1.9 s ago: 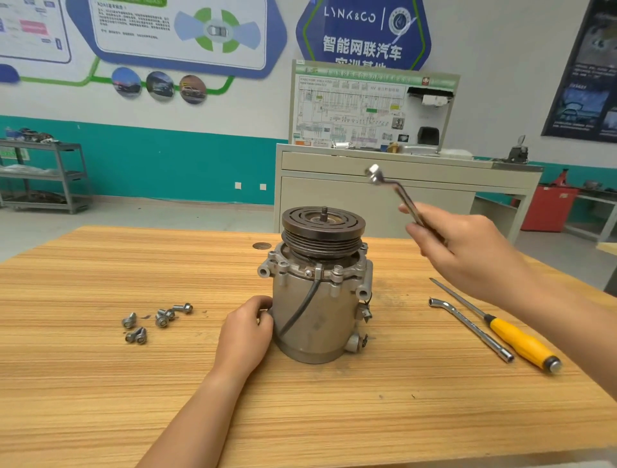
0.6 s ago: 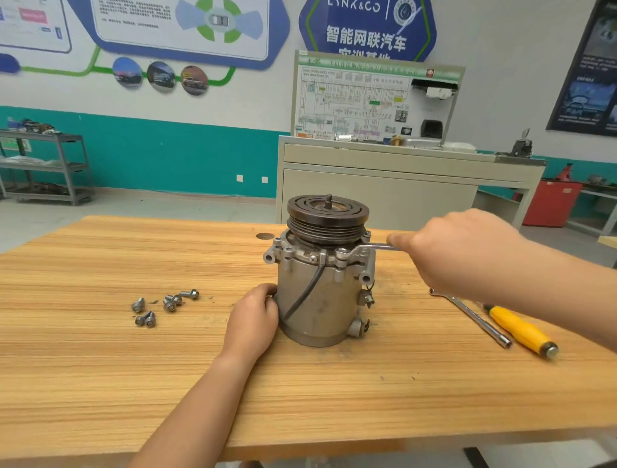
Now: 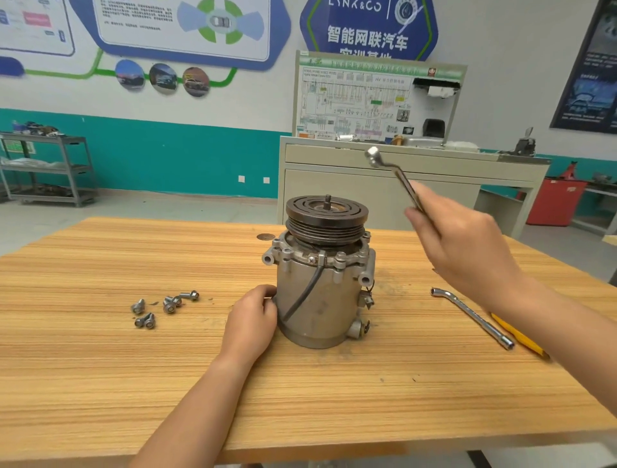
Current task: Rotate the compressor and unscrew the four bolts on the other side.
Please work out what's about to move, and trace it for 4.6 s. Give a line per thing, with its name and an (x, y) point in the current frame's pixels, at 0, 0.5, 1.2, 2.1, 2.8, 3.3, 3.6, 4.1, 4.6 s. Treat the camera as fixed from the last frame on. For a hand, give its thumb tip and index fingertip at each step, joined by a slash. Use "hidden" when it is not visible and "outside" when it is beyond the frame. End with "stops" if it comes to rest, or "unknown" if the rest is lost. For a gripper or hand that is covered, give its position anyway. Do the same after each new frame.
silver offset ring wrench: (413, 195) (372, 263) (358, 260) (419, 201) (364, 260) (369, 238) (437, 193) (391, 257) (369, 256)
right hand: (405, 212)/(401, 188) (424, 263)/(377, 237) (392, 280)/(362, 252) (405, 210)/(402, 197) (409, 274)/(374, 234) (397, 228)/(380, 226) (411, 197)/(409, 163) (400, 253)/(379, 231) (398, 262)/(372, 223)

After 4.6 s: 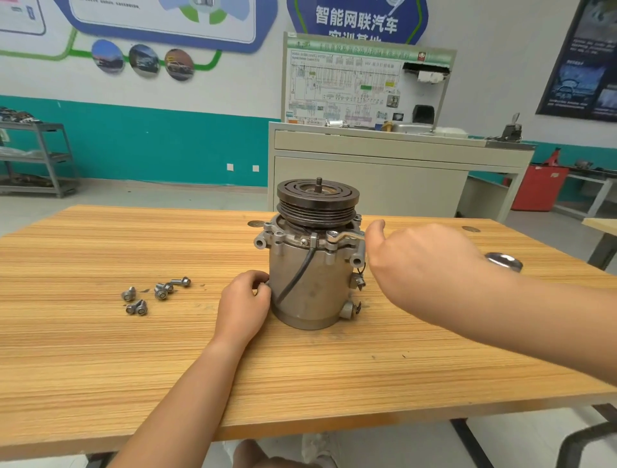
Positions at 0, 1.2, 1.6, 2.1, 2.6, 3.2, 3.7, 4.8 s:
silver offset ring wrench: (361, 236) (402, 244) (376, 245) (384, 219) (388, 192) (386, 245) (382, 240) (401, 206)
left hand: (258, 280)/(266, 272) (249, 273)/(261, 268) (249, 274)/(261, 268) (247, 275)/(259, 269) (255, 280)/(265, 274) (259, 283)/(267, 278) (260, 248)/(239, 213) (302, 272)/(278, 225)
right hand: (389, 242)/(364, 204) (404, 243)/(386, 234) (421, 257)/(383, 241) (407, 204)/(386, 207) (395, 199)/(399, 201) (425, 253)/(395, 238) (384, 262)/(380, 267) (411, 222)/(402, 203)

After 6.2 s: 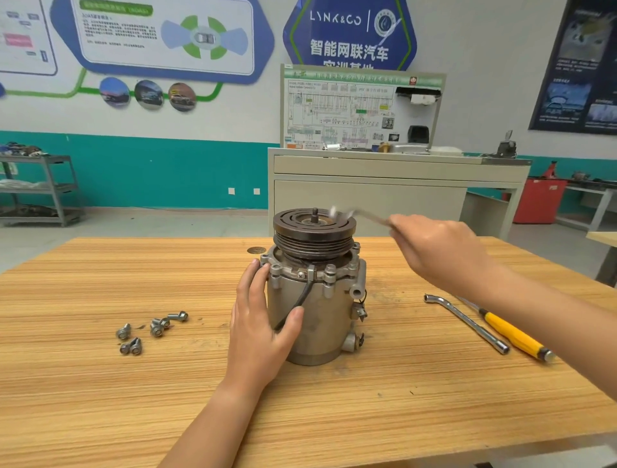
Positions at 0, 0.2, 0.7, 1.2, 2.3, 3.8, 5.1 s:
silver offset ring wrench: (382, 221) (402, 250) (374, 275) (369, 239) (369, 272) (368, 275) (388, 276)
right hand: (395, 231)/(392, 227) (412, 266)/(388, 239) (421, 287)/(369, 269) (393, 228)/(373, 228) (414, 281)/(367, 265) (411, 302)/(359, 249) (406, 283)/(369, 242)

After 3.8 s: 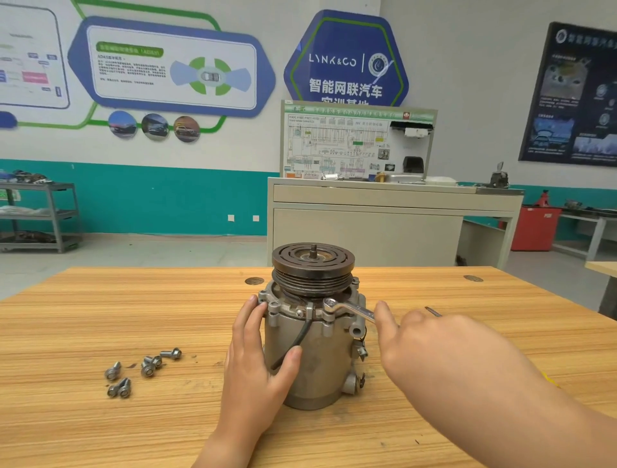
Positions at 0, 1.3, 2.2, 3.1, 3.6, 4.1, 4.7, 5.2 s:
silver offset ring wrench: (367, 316) (388, 317) (358, 276) (363, 313) (357, 277) (381, 309) (359, 305) (355, 276)
right hand: (412, 345)/(358, 288) (406, 324)/(368, 281) (383, 262)/(366, 262) (412, 328)/(362, 298) (392, 276)/(378, 274) (410, 318)/(364, 274) (394, 307)/(365, 303) (382, 263)/(366, 263)

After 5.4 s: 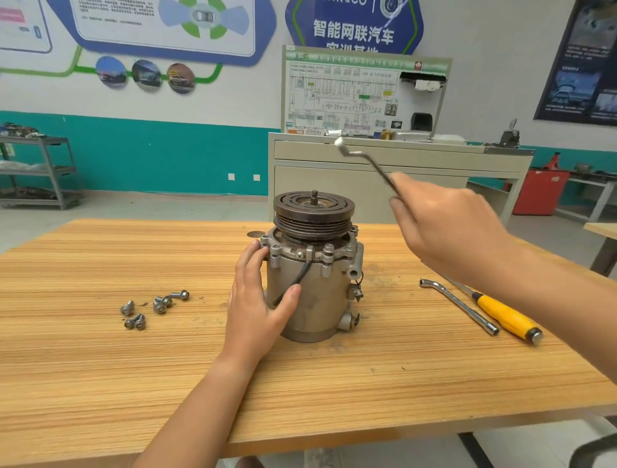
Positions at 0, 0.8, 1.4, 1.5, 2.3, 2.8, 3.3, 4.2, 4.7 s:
silver offset ring wrench: (391, 184) (363, 249) (360, 229) (355, 226) (363, 244) (368, 239) (385, 204) (356, 244) (356, 229)
right hand: (391, 202)/(390, 189) (399, 255)/(371, 250) (389, 226)/(375, 226) (400, 231)/(385, 229) (402, 244)/(356, 206) (397, 231)/(347, 213) (385, 212)/(386, 210) (396, 247)/(382, 250) (367, 219)/(363, 220)

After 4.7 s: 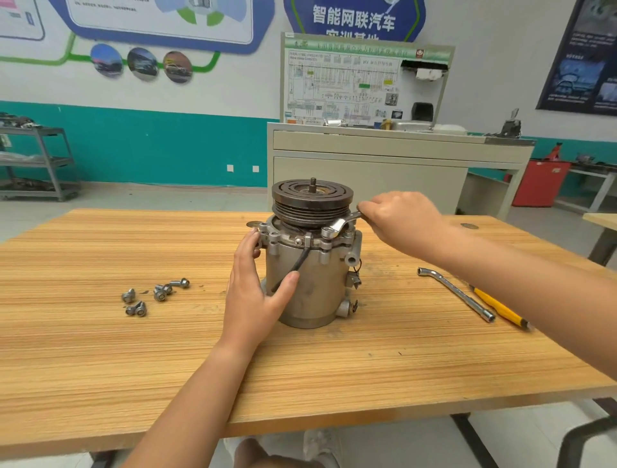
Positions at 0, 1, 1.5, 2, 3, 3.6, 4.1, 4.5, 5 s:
silver offset ring wrench: (355, 216) (358, 225) (357, 215) (387, 226) (354, 218) (373, 233) (353, 234) (354, 215) (379, 224)
right hand: (366, 207)/(362, 207) (378, 224)/(395, 232) (377, 207)/(370, 206) (406, 230)/(387, 218) (373, 207)/(361, 209) (415, 238)/(368, 199) (395, 236)/(349, 211) (390, 211)/(373, 211) (390, 234)/(368, 199)

